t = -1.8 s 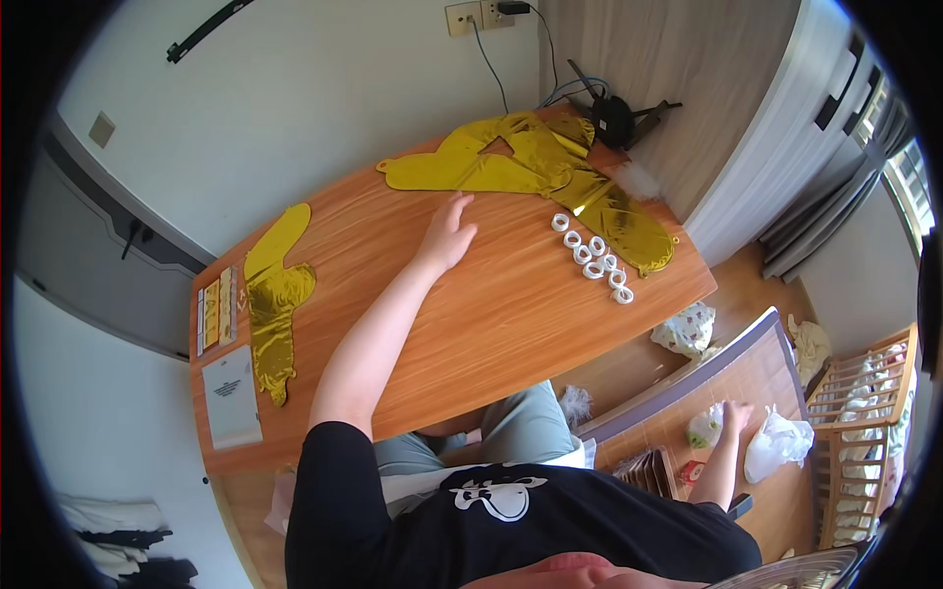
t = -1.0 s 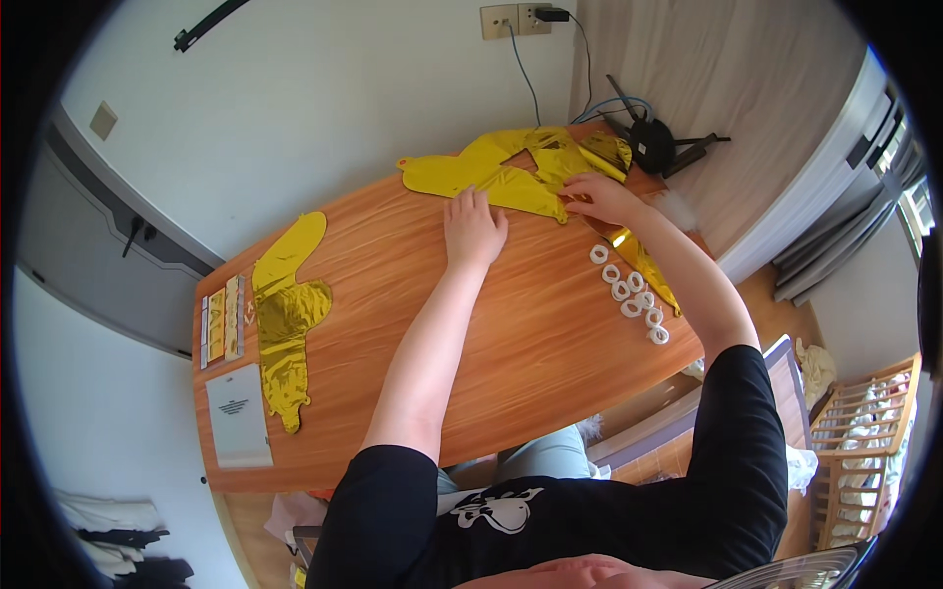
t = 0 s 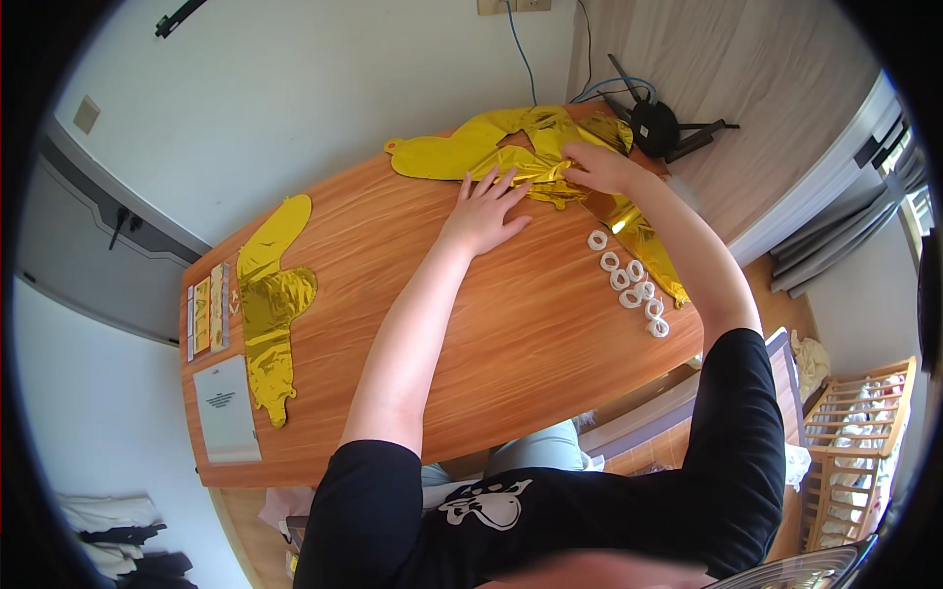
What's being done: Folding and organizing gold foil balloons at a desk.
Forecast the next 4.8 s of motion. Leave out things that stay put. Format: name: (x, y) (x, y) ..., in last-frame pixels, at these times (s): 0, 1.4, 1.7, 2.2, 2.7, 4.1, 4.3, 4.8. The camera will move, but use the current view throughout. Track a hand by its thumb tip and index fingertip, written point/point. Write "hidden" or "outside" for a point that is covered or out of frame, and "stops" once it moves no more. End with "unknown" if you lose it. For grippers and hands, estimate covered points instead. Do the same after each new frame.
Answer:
gold foil letter A balloon: (504, 156) (500, 157) (500, 157) (509, 149) (496, 90) (699, 49) (690, 184) outside
right hand: (563, 172)/(565, 159) (552, 173)/(560, 169) (547, 166)/(556, 163) (544, 90)/(554, 91) (550, 8)/(559, 15) unknown

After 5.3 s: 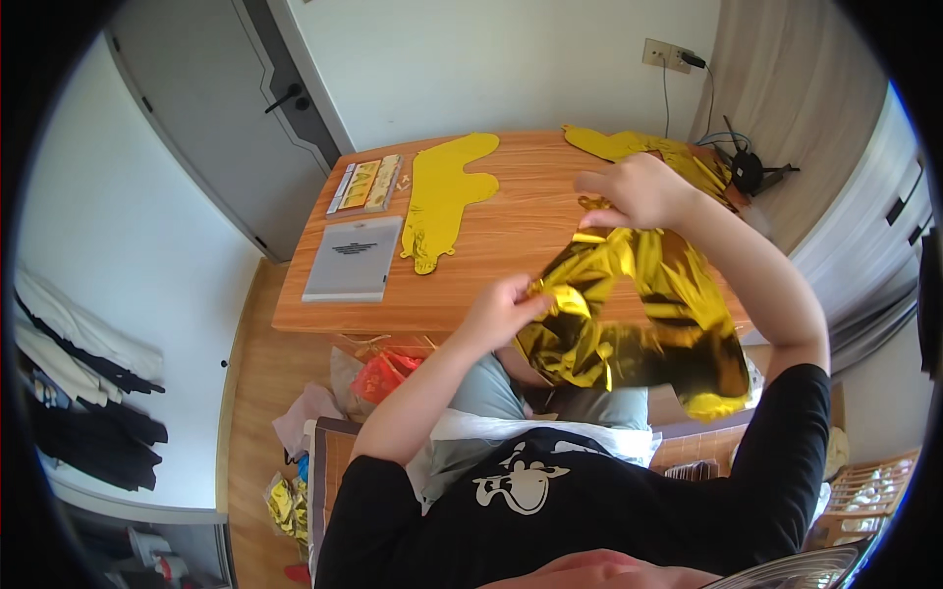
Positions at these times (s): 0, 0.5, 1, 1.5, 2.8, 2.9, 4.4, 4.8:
gold foil letter A balloon: (641, 309) (538, 254) (507, 233) stops
gold foil letter F balloon: (442, 191) (442, 191) (442, 191) (442, 192) (468, 170) (467, 169) (574, 238) (568, 244)
left hand: (550, 300)/(549, 294) (505, 228)/(485, 207) (435, 264)/(407, 240) (434, 269)/(406, 241) (444, 264)/(413, 240) (442, 264)/(412, 240) (471, 294)/(469, 273) (469, 291)/(466, 273)
right hand: (586, 222)/(591, 189) (582, 265)/(585, 247) (537, 226)/(537, 218) (432, 265)/(433, 256) (482, 149)/(484, 152) (484, 148)/(487, 151) (581, 335)/(580, 307) (580, 313)/(580, 287)

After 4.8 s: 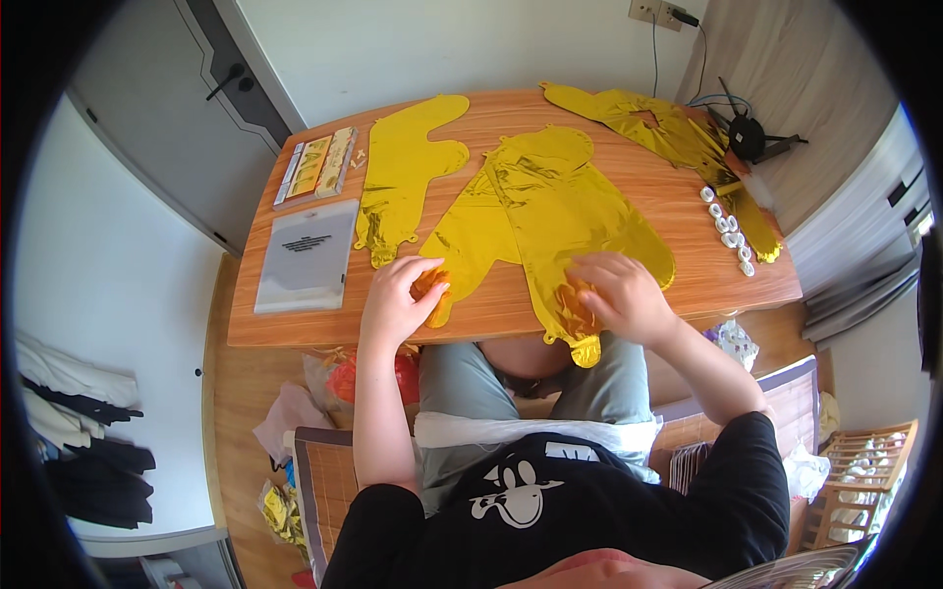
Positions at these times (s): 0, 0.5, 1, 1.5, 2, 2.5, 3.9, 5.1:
gold foil letter L balloon: (729, 190) (729, 190) (729, 190) (729, 190) (729, 190) (741, 200) (748, 211) (760, 205)
left hand: (443, 286)/(438, 264) (441, 286)/(436, 265) (437, 285)/(435, 266) (430, 279)/(431, 264) (587, 249)/(595, 234) (751, 208)/(739, 209) (751, 231)/(744, 215) (747, 238)/(742, 225)
right hand: (579, 307)/(577, 275) (572, 289)/(573, 253) (575, 284)/(577, 242) (594, 265)/(591, 227) (760, 248)/(761, 240) (758, 232)/(759, 234) (760, 232)/(760, 237) (771, 207)/(771, 208)

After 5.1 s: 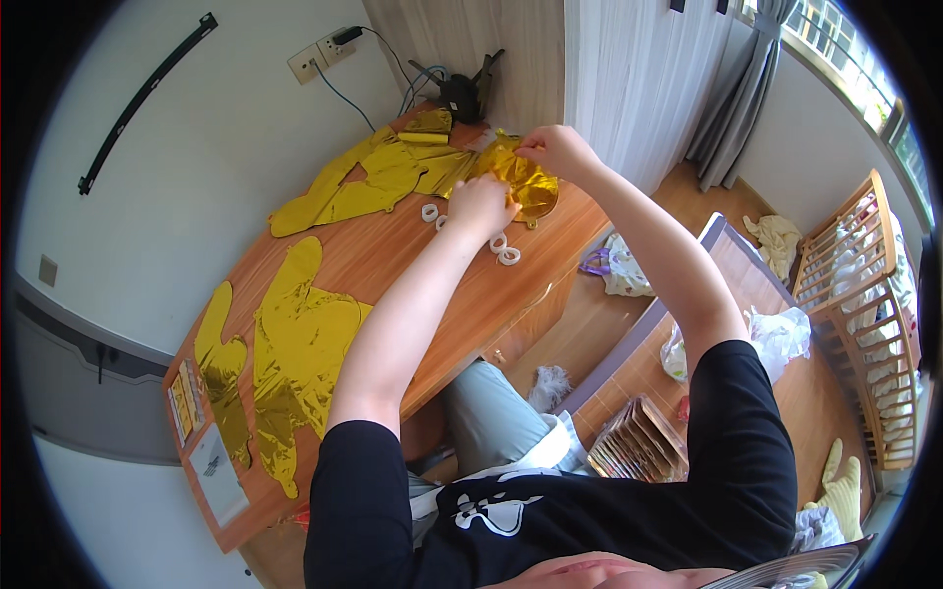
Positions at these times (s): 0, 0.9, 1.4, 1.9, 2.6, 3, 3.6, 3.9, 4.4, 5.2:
gold foil letter L balloon: (501, 165) (444, 73) (402, 117) (313, 240) (284, 197) (199, 224) (302, 350) (297, 384) stops
left hand: (516, 205)/(505, 195) (515, 208)/(471, 177) (523, 208)/(508, 212) (357, 462)/(389, 394) (287, 263)/(287, 256) (217, 247)/(224, 241) (256, 305)/(251, 288) (269, 338)/(254, 319) (304, 384)/(272, 352) (324, 397)/(293, 349)
right hand: (519, 153)/(525, 151) outside unknown

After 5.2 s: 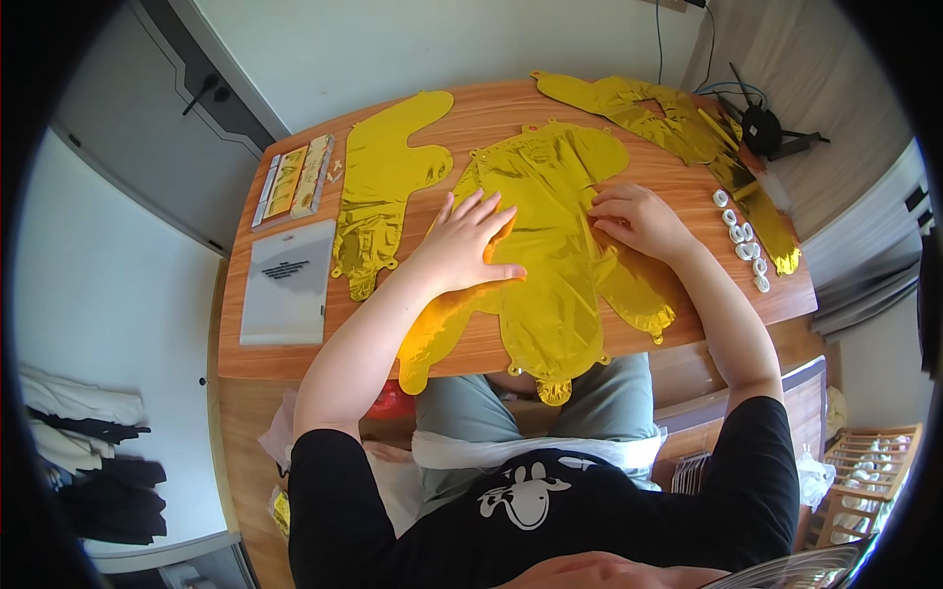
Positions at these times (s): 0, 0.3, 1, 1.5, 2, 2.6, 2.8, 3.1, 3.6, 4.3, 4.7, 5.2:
left hand: (524, 280)/(508, 207) (519, 275)/(503, 204) (493, 228)/(473, 187) (481, 223)/(466, 181) (486, 215)/(465, 173) (496, 221)/(477, 178) (498, 224)/(481, 181) (493, 223)/(477, 179) (499, 234)/(478, 177) (498, 236)/(476, 179) (508, 237)/(481, 179) (506, 237)/(482, 178)
right hand: (605, 225)/(600, 214) (606, 226)/(600, 215) (608, 226)/(601, 213) (607, 223)/(600, 210) (605, 226)/(598, 212) (606, 227)/(600, 215) (606, 228)/(600, 215) (605, 226)/(599, 216) (605, 228)/(599, 216) (604, 156)/(614, 139) (590, 142)/(612, 113) (593, 127)/(616, 106)

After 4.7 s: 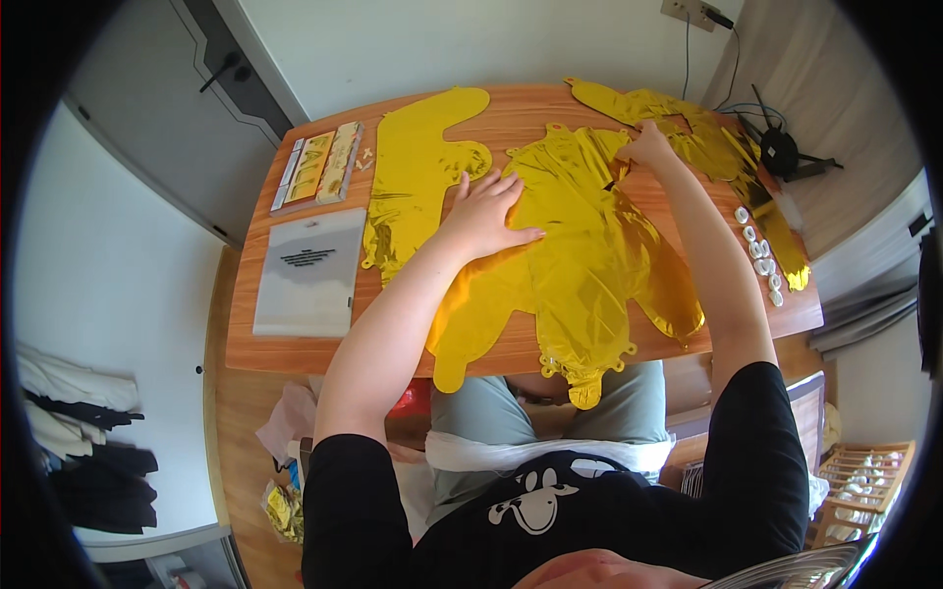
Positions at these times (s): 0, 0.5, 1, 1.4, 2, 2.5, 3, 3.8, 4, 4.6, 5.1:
right hand: (615, 151)/(636, 124) (620, 137)/(641, 118) (541, 138)/(556, 100) (589, 140)/(582, 128) (569, 145)/(564, 138) (554, 158)/(563, 135) (550, 162)/(560, 129) (613, 154)/(627, 155) (665, 241)/(682, 241) (651, 282)/(670, 245) (566, 335)/(562, 285)

